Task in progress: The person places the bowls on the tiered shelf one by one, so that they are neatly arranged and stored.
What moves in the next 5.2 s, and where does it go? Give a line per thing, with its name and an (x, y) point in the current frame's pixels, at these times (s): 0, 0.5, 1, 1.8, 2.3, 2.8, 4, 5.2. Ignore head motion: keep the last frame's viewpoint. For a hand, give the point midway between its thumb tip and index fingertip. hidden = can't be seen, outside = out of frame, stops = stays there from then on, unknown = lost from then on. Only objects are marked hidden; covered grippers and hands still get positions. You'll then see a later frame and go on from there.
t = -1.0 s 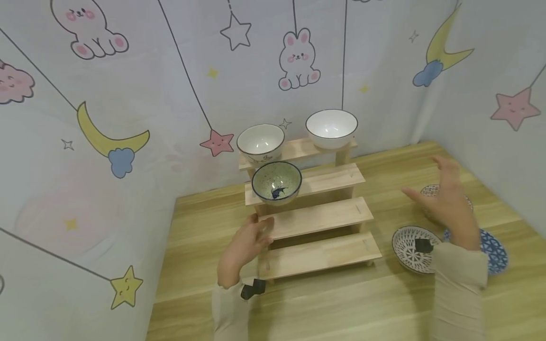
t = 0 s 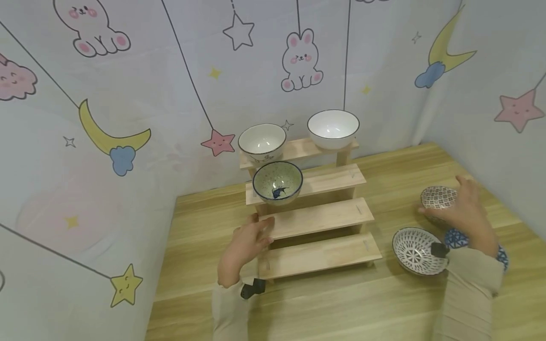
brown lattice-patterned bowl: (446, 206) (447, 205) (446, 205) (442, 206) (432, 201) (417, 196) (404, 184) (375, 176)
right hand: (432, 192) (434, 200) (436, 201) (427, 202) (419, 202) (406, 201) (399, 183) (371, 179)

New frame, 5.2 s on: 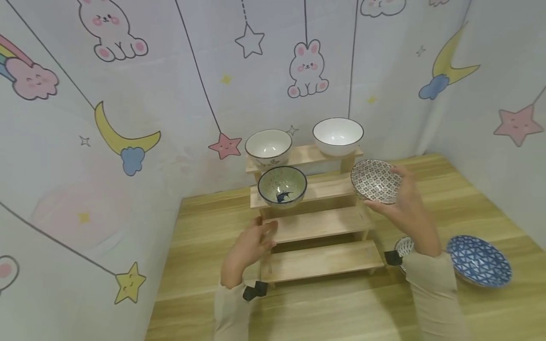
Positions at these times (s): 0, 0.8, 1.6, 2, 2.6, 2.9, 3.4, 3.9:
brown lattice-patterned bowl: (378, 183) (367, 181) (354, 178) (347, 177) stops
right hand: (374, 185) (366, 184) (355, 185) (355, 187) (372, 196) (389, 205) (401, 234) (409, 254)

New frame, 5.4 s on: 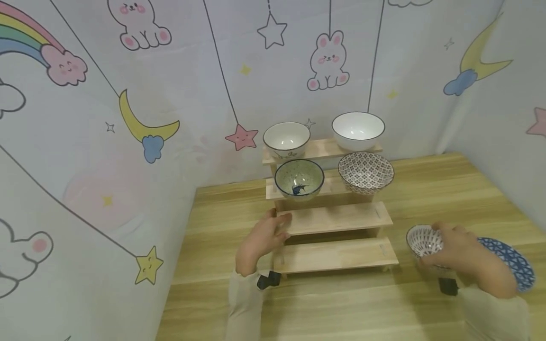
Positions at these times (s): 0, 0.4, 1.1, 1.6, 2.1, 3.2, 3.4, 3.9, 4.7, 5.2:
white bowl with black radial dashes: (430, 246) (429, 238) (426, 234) (415, 233) (402, 233) (350, 236) (346, 235) (341, 231) (330, 224) (321, 221)
right hand: (420, 241) (421, 234) (417, 231) (406, 233) (391, 234) (348, 244) (344, 244) (337, 238) (327, 231) (320, 232)

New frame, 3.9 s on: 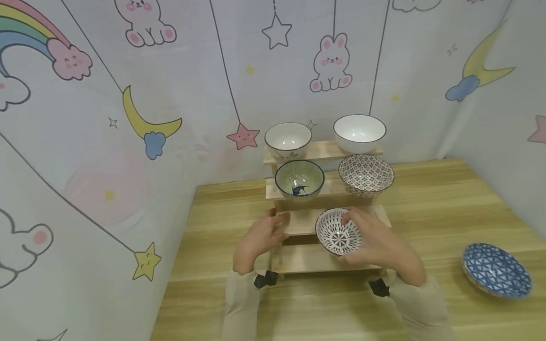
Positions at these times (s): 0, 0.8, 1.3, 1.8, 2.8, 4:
white bowl with black radial dashes: (340, 232) (329, 225) (320, 222) (315, 218) (303, 219) (303, 219)
right hand: (336, 240) (326, 232) (319, 232) (318, 229) (310, 228) (394, 206)

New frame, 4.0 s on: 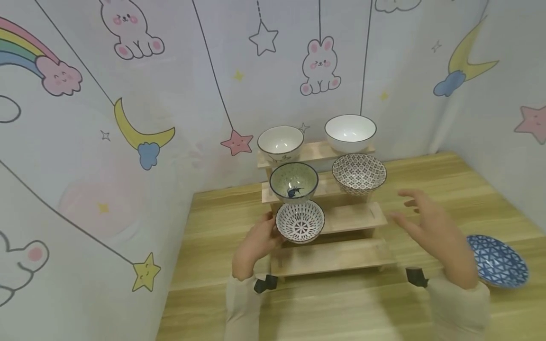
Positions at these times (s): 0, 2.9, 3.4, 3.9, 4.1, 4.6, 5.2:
blue geometric-patterned bowl: (494, 261) (488, 256) (480, 249) (466, 239) (461, 236) (447, 228) (418, 214)
right hand: (388, 202) (472, 245) (468, 239) (455, 230) (450, 229) (435, 226) (403, 219)

